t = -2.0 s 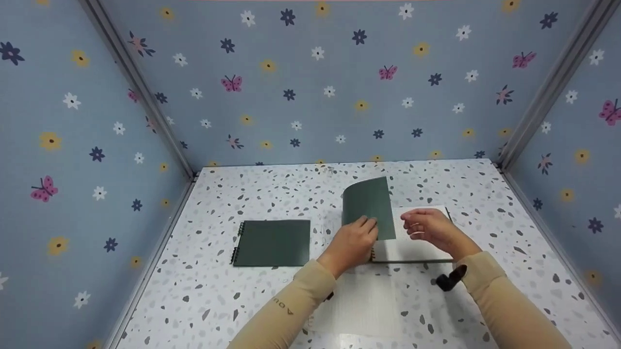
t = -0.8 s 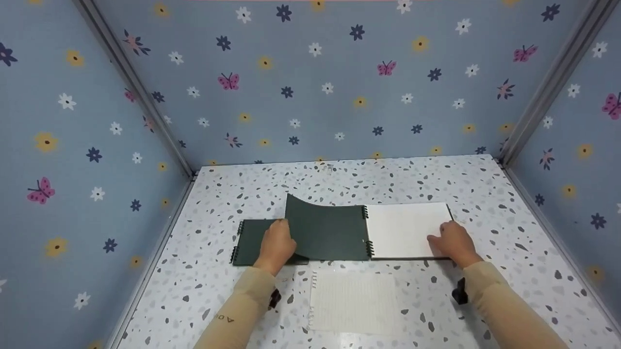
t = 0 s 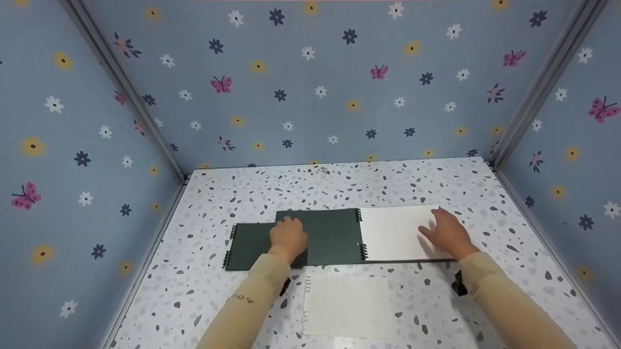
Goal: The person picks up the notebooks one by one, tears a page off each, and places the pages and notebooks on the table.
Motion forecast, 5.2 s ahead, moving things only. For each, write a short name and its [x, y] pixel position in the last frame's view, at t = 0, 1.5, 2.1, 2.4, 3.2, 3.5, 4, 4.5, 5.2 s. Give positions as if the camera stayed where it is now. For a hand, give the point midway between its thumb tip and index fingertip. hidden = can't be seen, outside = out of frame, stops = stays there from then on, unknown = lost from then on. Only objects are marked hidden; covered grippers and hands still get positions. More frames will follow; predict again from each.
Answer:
right hand: [419, 214] [412, 215] [410, 216] [408, 215] [427, 204] [430, 208] [430, 214] [437, 216] [430, 231]

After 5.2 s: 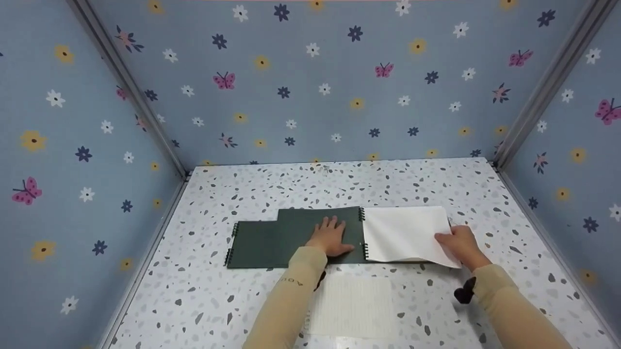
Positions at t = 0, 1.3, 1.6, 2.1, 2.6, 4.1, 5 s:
blank white notebook page: [408, 234] [416, 242] [417, 242] [419, 246] [435, 253] [444, 267] [450, 293]
left hand: [342, 229] [342, 229] [341, 229] [341, 230] [340, 229] [335, 240] unknown
right hand: [433, 232] [447, 239] [448, 240] [448, 243] [468, 246] [473, 252] [475, 274]

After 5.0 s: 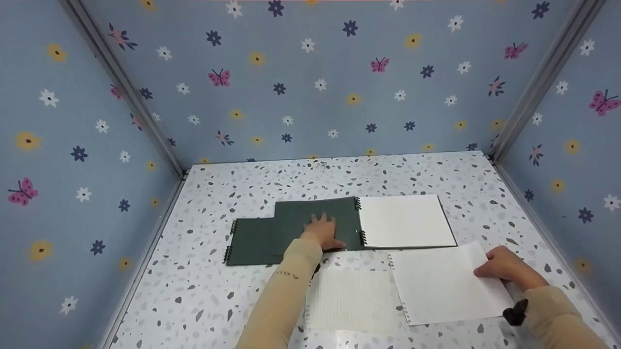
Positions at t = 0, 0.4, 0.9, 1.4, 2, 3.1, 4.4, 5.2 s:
dark green spiral notebook: [361, 225] [360, 223] [361, 223] [361, 223] [360, 223] [361, 223] [377, 218] [402, 212]
right hand: [472, 266] [478, 267] [471, 249] [434, 224] [417, 230] [416, 229] [417, 226] [419, 173]

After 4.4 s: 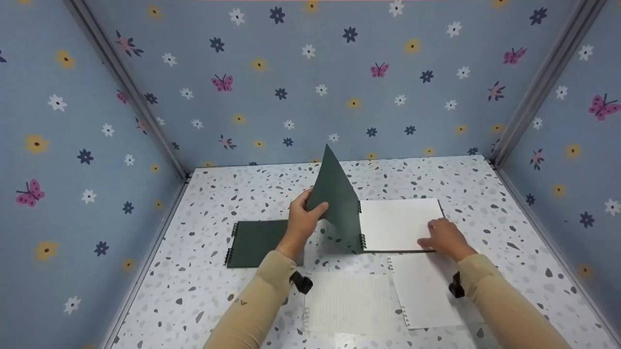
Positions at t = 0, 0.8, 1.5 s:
dark green spiral notebook: [376, 221] [401, 215] [407, 222]
left hand: [317, 193] [371, 223] [366, 242]
right hand: [417, 230] [418, 176] [445, 215]

